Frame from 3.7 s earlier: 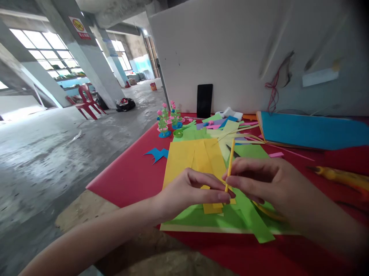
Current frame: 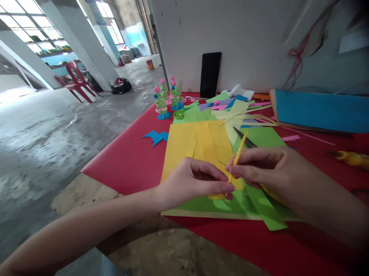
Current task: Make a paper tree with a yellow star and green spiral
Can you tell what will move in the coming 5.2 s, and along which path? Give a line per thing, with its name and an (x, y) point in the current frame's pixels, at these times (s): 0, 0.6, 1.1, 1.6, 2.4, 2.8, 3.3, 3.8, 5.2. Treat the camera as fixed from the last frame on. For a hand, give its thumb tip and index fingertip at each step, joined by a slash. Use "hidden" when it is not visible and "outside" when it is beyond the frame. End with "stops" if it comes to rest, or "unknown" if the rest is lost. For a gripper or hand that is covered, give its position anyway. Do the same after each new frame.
rolled yellow paper stick: (236, 162) (237, 165) (241, 166) (245, 171) (253, 185) (247, 171) (249, 172) (253, 184) (245, 174)
left hand: (235, 190)/(232, 188) (236, 194)/(231, 192) (236, 197)/(236, 198) (235, 205)/(245, 205) (236, 220)/(249, 230) (239, 208)/(242, 208) (239, 204)/(241, 204) (239, 220)/(256, 227) (239, 204)/(250, 211)
right hand: (228, 173)/(230, 173) (239, 154)/(239, 154) (244, 154)/(240, 154) (246, 156)/(245, 160) (264, 160)/(264, 161) (249, 161)/(251, 153) (252, 156)/(259, 155) (258, 161)/(263, 158) (241, 168)/(246, 170)

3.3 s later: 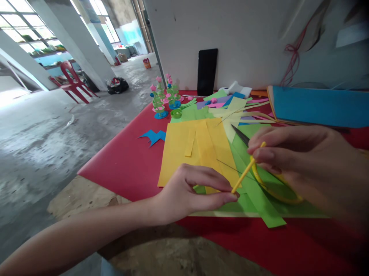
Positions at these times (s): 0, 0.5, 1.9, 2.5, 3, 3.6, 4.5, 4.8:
rolled yellow paper stick: (247, 170) (251, 183) (242, 172) (237, 172) (239, 179) (226, 187) (200, 159) (202, 160)
left hand: (237, 203)/(239, 202) (237, 220)/(254, 227) (237, 203)/(248, 210) (236, 200)/(237, 202) (239, 209)/(246, 212) (238, 209)/(238, 206) (221, 173)/(223, 174) (223, 174)/(225, 174)
right hand: (249, 153)/(257, 152) (255, 159)/(260, 156) (238, 166)/(243, 168) (240, 152)/(241, 150) (239, 151)/(237, 150) (229, 158)/(219, 159) (225, 177)/(227, 187) (227, 178)/(230, 189)

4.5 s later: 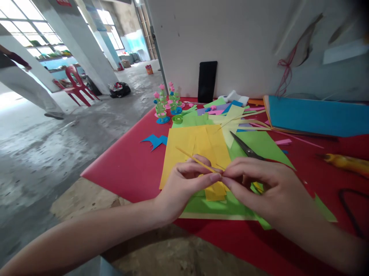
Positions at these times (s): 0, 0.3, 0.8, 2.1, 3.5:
rolled yellow paper stick: (201, 163) (202, 164) (208, 166) (230, 183) (210, 175)
left hand: (219, 176)/(221, 177) (221, 178)/(223, 177) (205, 156)/(212, 156) (227, 184)/(232, 184) (221, 176)/(223, 178)
right hand: (223, 180)/(225, 190) (225, 181)/(228, 191) (233, 182)/(239, 187) (238, 186)/(246, 194) (313, 150)/(308, 145)

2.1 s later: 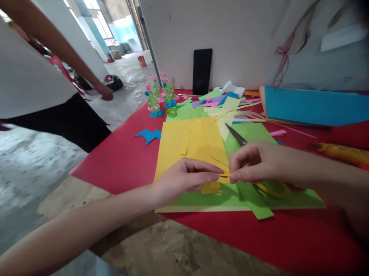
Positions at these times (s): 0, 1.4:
rolled yellow paper stick: (225, 176) (204, 168)
left hand: (222, 177)/(226, 176) (215, 168)/(217, 171)
right hand: (232, 179)/(241, 186) (308, 139)/(304, 135)

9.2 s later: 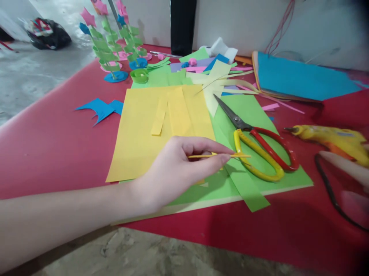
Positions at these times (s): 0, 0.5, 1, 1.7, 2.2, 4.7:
rolled yellow paper stick: (218, 156) (223, 160) (227, 165) (233, 172) (233, 173) (235, 170)
left hand: (230, 158)/(234, 160) (232, 163)/(237, 166) (234, 168)/(244, 172) (235, 175)/(246, 179) (235, 173)/(246, 181) (239, 177)/(246, 175)

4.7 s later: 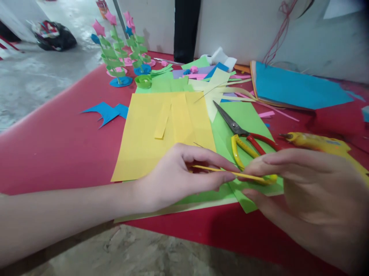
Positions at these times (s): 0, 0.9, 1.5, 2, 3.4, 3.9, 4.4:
rolled yellow paper stick: (231, 173) (220, 161) (219, 164) (230, 166) (224, 175) (217, 182) (252, 161)
left hand: (235, 179)/(241, 178) (233, 167)/(237, 166) (238, 177)/(236, 177) (223, 149)/(234, 155) (236, 166)/(234, 167) (226, 168)/(228, 170) (233, 163)/(239, 156)

